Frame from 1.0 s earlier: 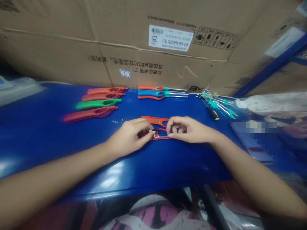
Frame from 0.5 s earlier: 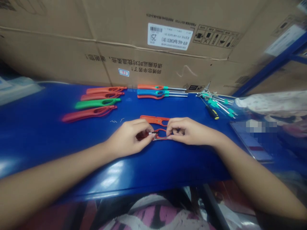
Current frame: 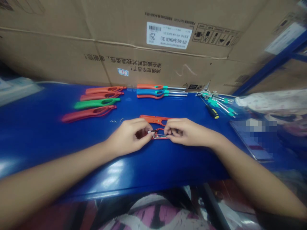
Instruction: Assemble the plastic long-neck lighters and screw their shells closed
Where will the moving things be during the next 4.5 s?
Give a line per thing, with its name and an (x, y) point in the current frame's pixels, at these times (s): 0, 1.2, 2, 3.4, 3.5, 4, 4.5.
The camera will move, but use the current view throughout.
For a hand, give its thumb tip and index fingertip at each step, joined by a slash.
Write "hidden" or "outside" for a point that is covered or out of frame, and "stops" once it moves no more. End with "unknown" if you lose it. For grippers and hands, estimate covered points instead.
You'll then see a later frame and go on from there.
left hand: (152, 134)/(151, 135) (152, 133)/(154, 132) (151, 133)/(155, 133) (147, 140)/(155, 129) (148, 139)/(156, 131) (153, 140)/(160, 135) (150, 140)/(159, 136)
right hand: (172, 137)/(167, 137) (172, 138)/(174, 136) (168, 135)/(168, 138) (168, 135)/(168, 137) (167, 134)/(169, 136) (166, 132)/(166, 136) (176, 136)/(173, 138)

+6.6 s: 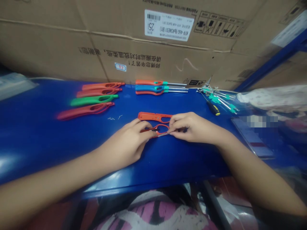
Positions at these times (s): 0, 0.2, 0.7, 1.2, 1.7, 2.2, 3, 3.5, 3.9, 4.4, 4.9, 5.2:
teal plastic trigger: hidden hidden hidden hidden hidden hidden hidden (210, 91) (181, 107) (177, 115) (177, 120) (173, 120)
left hand: (148, 138)/(160, 136) (148, 138)/(160, 136) (150, 136)/(159, 134) (149, 136)/(158, 136) (149, 136)/(159, 125) (149, 134)/(158, 130) (150, 133)/(155, 129) (150, 133)/(154, 131) (147, 134)/(153, 130) (148, 135)/(156, 128) (149, 133)/(156, 127) (148, 135)/(155, 130)
right hand: (173, 132)/(168, 137) (173, 132)/(169, 137) (173, 133)/(169, 137) (173, 136)/(168, 137) (180, 116)/(175, 116) (193, 108)/(190, 104) (214, 103)/(215, 101) (209, 92)/(210, 94) (182, 104)/(183, 101) (181, 117)/(182, 115) (181, 121)/(184, 124) (178, 122)/(181, 125)

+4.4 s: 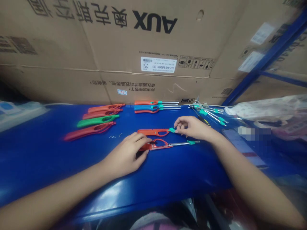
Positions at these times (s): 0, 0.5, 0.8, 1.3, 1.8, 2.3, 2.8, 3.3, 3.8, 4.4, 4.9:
orange lighter shell half with metal neck: (154, 145) (154, 146) (154, 146) (153, 150) stops
teal plastic trigger: (172, 130) (172, 135) (168, 135) (159, 146) (157, 147) (157, 148) (157, 148) (160, 151) (159, 151) (157, 149) (157, 149)
left hand: (146, 150)/(153, 143) (147, 149)/(153, 143) (146, 150)/(153, 145) (149, 153)/(154, 147) (148, 154)/(155, 149) (148, 154)/(154, 149) (149, 154)/(157, 146) (147, 156)/(159, 151) (146, 157)/(159, 150) (149, 155)/(156, 150) (150, 155)/(153, 151)
right hand: (175, 132)/(176, 130) (175, 136)/(178, 138) (172, 137)/(176, 139) (165, 147)/(168, 150) (164, 149)/(167, 153) (165, 150)/(166, 155) (167, 151)/(165, 155) (164, 154)/(164, 153) (164, 150)/(166, 152) (162, 150)/(165, 151) (160, 150)/(164, 150)

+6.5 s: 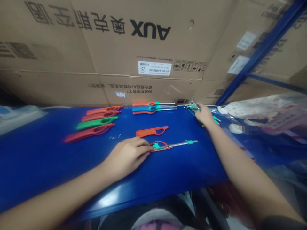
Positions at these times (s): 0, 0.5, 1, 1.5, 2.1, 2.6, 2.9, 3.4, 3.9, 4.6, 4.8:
clear lighter gas tank: hidden hidden hidden (207, 96) (143, 128) (144, 140) (144, 144) (143, 144) (146, 144) stops
left hand: (149, 151)/(153, 151) (148, 151)/(152, 150) (147, 151)/(152, 151) (148, 151)/(152, 142) (151, 128)/(154, 129) (151, 144)/(148, 145) (150, 146)/(146, 148) (151, 147)/(147, 149) (149, 146)/(150, 148) (150, 147)/(151, 145) (151, 148)/(152, 146)

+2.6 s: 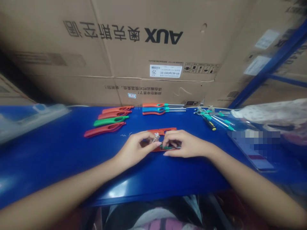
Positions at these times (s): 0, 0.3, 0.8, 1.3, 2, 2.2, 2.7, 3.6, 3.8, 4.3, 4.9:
clear lighter gas tank: (153, 139) (153, 143) stops
right hand: (166, 154)/(165, 148) (169, 153)/(166, 151) (166, 150)/(164, 145) (166, 147)/(166, 147) (162, 147)/(162, 146) (161, 147)/(161, 147) (161, 146)/(161, 148) (164, 141)/(159, 144) (163, 141)/(158, 143) (162, 145)/(160, 146) (161, 144)/(163, 149)

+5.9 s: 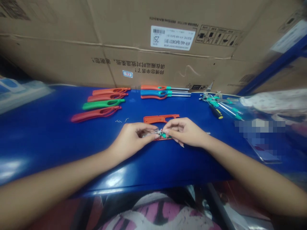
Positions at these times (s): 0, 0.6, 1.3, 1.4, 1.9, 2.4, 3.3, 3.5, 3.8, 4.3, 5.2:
left hand: (160, 136)/(159, 131) (161, 136)/(161, 133) (161, 137)/(161, 133) (161, 136)/(160, 132) (160, 134)/(158, 132) (160, 135)/(159, 131) (154, 141)/(155, 138) (153, 141)/(153, 138) (152, 138)/(153, 137) (147, 139)/(149, 137) (146, 139)/(148, 138)
right hand: (162, 134)/(164, 134) (160, 135)/(163, 136) (159, 132)/(164, 138) (159, 132)/(164, 136) (160, 134)/(163, 133) (161, 133)/(163, 133) (171, 139)/(172, 138) (172, 138)/(172, 138) (172, 136)/(171, 138) (171, 137)/(171, 138) (168, 137)/(170, 139)

